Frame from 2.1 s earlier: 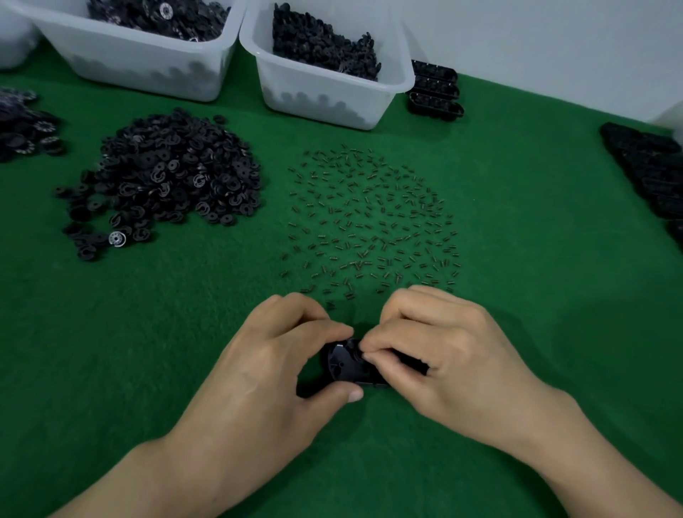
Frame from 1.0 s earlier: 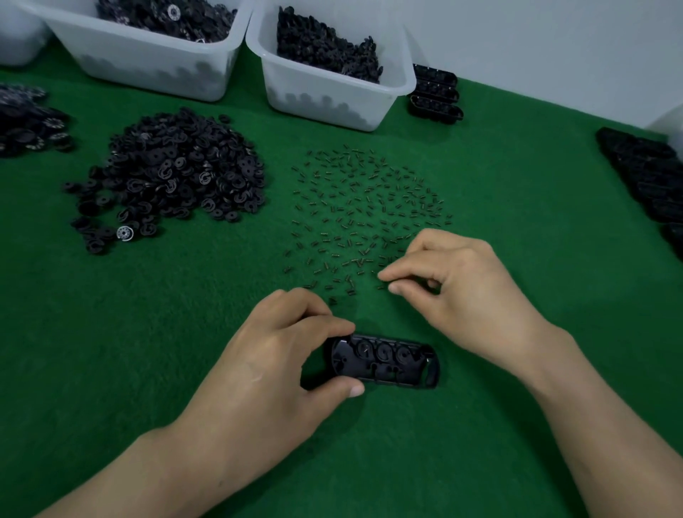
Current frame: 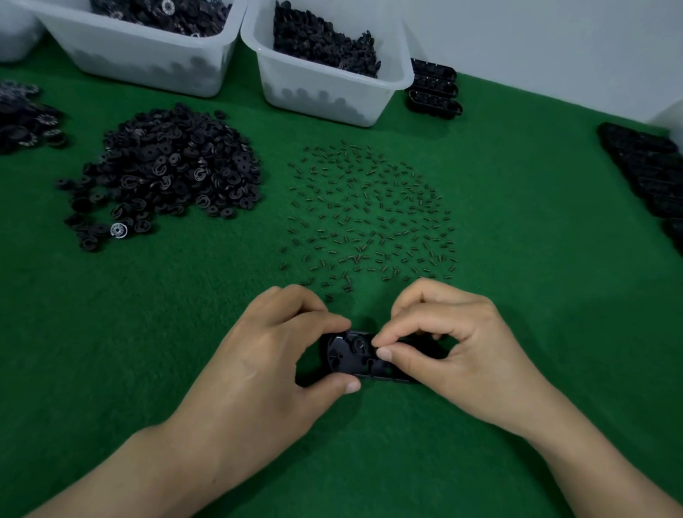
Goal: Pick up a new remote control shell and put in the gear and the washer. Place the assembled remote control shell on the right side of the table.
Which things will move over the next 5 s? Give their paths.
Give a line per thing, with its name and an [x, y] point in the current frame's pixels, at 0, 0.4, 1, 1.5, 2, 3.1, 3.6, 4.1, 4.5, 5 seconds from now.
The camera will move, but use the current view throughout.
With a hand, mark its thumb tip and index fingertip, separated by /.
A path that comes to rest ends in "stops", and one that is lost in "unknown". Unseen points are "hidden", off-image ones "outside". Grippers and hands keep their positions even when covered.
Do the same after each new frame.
black remote control shell: [374, 357] [375, 355] [379, 355] [377, 354] [376, 351] [446, 195] [438, 124] stops
left hand: [368, 385]/[355, 328] [370, 385]/[355, 328] [369, 387]/[354, 326] [371, 385]/[355, 328] [371, 385]/[357, 327] [422, 206]/[426, 170] [438, 142]/[430, 120] [438, 120]/[450, 108] [123, 240]/[137, 227] outside
right hand: [379, 352]/[373, 349] [386, 346]/[379, 349] [384, 277]/[377, 278] [400, 350]/[398, 352] [413, 343]/[401, 341] [474, 212]/[476, 210] [455, 132]/[453, 134] [464, 114]/[462, 115] [195, 239]/[216, 249] outside

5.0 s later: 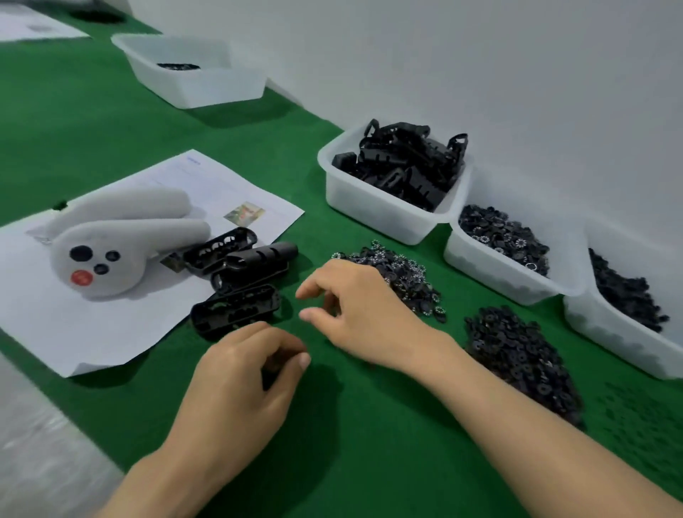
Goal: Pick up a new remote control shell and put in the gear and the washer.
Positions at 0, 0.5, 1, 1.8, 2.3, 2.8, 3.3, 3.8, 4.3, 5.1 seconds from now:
black remote control shell: [236, 311] [322, 347] [366, 407] [370, 423] [370, 424] [371, 424] [365, 419] [365, 420] [372, 422] [371, 423]
small black gear: hidden hidden hidden [383, 375] [383, 375] [383, 375] [356, 410] [355, 405] hidden hidden
left hand: [307, 363]/[310, 361] [293, 379]/[284, 327] [347, 431]/[350, 380] [359, 450]/[355, 396] [354, 444]/[349, 393] [355, 442]/[347, 398] [354, 442]/[344, 397] [355, 441]/[344, 397] [355, 446]/[349, 390] [355, 441]/[347, 396]
right hand: [300, 312]/[296, 296] [346, 367]/[345, 360] [387, 427]/[380, 392] [407, 383]/[400, 379] [387, 370]/[376, 355] [395, 358]/[386, 342] [358, 410]/[351, 393] [355, 417]/[352, 405] [378, 381]/[375, 365] [386, 393]/[376, 367]

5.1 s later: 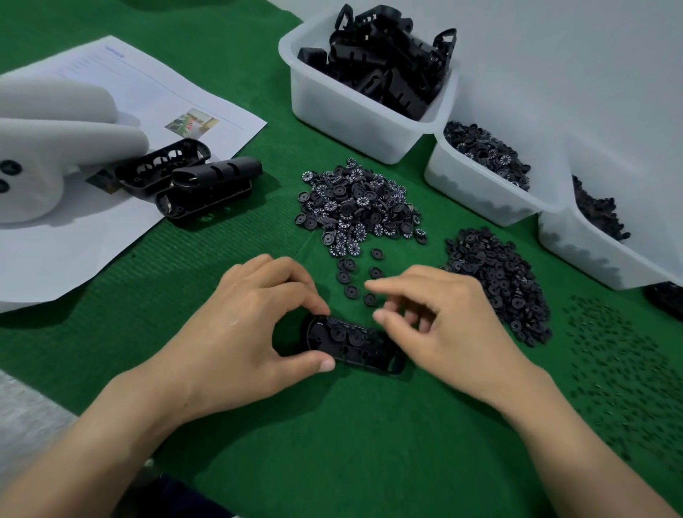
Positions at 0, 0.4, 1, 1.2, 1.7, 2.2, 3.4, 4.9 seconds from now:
black remote control shell: [355, 345] [355, 344] [354, 344] [358, 346] [449, 379] [476, 393] stops
small black gear: [370, 300] [382, 327] [373, 343] hidden hidden hidden hidden hidden
left hand: [342, 362]/[331, 320] [341, 361]/[330, 319] [344, 360]/[333, 319] [347, 361]/[337, 320] [447, 395]/[431, 335] [477, 417]/[449, 363] [475, 419]/[444, 367] [470, 417]/[443, 367]
right hand: [372, 315]/[361, 290] [380, 333]/[375, 322] [380, 346]/[370, 331] [400, 341]/[375, 339] [508, 336]/[505, 329] [466, 340]/[459, 328] [463, 368]/[453, 354] [456, 334]/[455, 330]

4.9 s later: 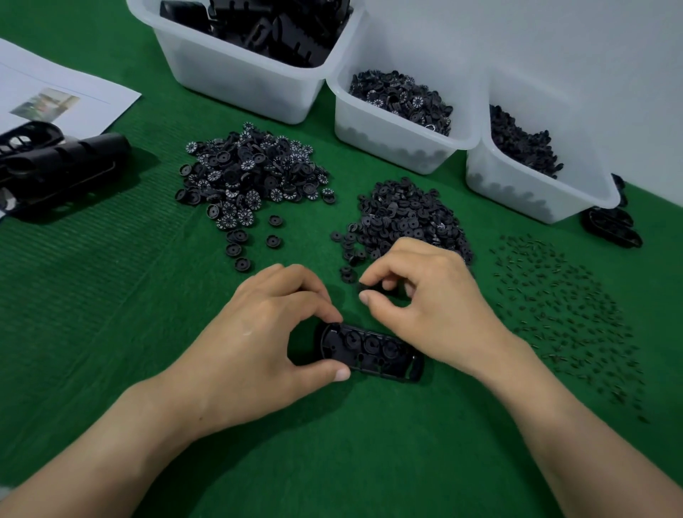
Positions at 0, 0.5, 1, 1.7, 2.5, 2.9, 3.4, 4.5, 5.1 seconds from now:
black remote control shell: [370, 351] [370, 352] [384, 362] [579, 474] [578, 462] [580, 462] [596, 469] [590, 469] [598, 470]
left hand: [362, 375]/[344, 328] [359, 374]/[345, 329] [365, 380]/[355, 331] [564, 494]/[536, 421] [571, 484]/[524, 423] [575, 485]/[527, 423] stops
right hand: [362, 292]/[361, 287] [395, 349]/[394, 341] [458, 313]/[441, 307] [558, 408]/[551, 400] [547, 439]/[541, 440] [541, 439]/[539, 441] [562, 392]/[556, 387] [562, 449]/[563, 451] [551, 392]/[543, 390]

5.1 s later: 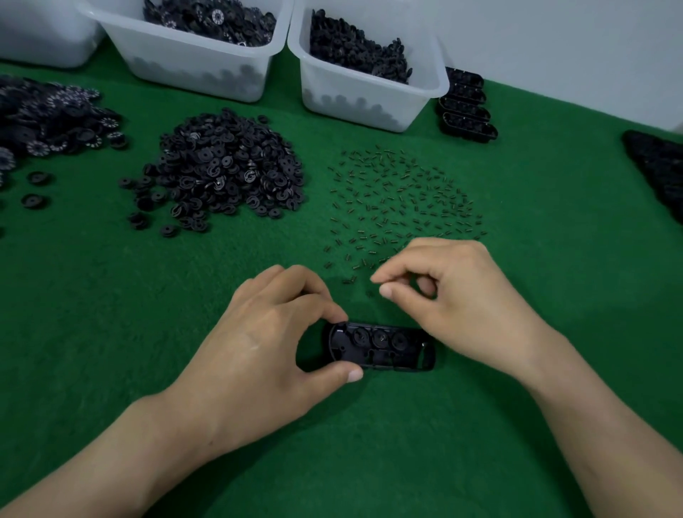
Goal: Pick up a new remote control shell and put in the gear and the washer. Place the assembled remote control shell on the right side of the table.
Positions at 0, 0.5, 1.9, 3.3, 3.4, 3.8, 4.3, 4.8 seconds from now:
black remote control shell: [381, 347] [379, 347] [380, 346] [466, 150] [464, 151] [470, 147] stops
left hand: [368, 370]/[348, 327] [368, 371]/[348, 330] [371, 373]/[349, 330] [463, 150]/[454, 123] [462, 152]/[452, 124] [433, 147]/[451, 133] outside outside
right hand: [378, 290]/[369, 290] [410, 326]/[408, 333] [444, 328]/[417, 326] [493, 162]/[486, 159] [492, 163]/[485, 159] [457, 163]/[456, 160] [47, 249]/[49, 237] outside

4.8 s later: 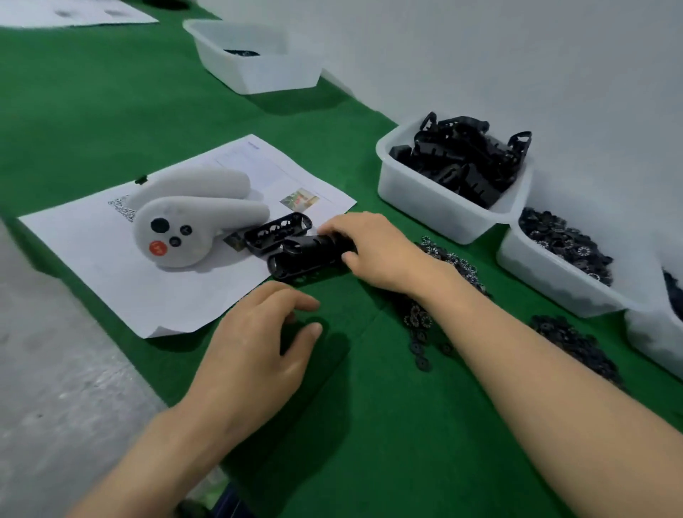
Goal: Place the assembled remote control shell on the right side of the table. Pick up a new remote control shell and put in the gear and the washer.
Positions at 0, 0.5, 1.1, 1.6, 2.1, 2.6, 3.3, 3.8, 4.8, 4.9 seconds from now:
black remote control shell: [315, 249] [389, 341] [477, 433] [443, 422] [432, 414] [436, 407] [434, 402] [442, 405] [452, 418] [449, 418]
small black gear: [420, 363] [420, 363] [420, 363] [423, 361] [412, 393] hidden hidden hidden hidden hidden
small black gear: [413, 347] [413, 347] [413, 347] [413, 347] [413, 347] [414, 346] [419, 398] hidden hidden hidden
left hand: [320, 328]/[322, 307] [365, 363]/[366, 295] [443, 490]/[443, 454] [411, 428]/[425, 361] [409, 434]/[417, 369] [408, 430]/[415, 369] [406, 428]/[413, 364] [405, 426]/[413, 366] [413, 428]/[413, 363] [408, 426]/[413, 361]
right hand: [349, 252]/[317, 225] [415, 347]/[394, 336] [463, 411]/[453, 375] [424, 370]/[418, 360] [418, 399]/[411, 386] [421, 350]/[405, 327] [430, 400]/[422, 393] [422, 343]/[428, 327] [450, 414]/[434, 392] [461, 404]/[443, 390]

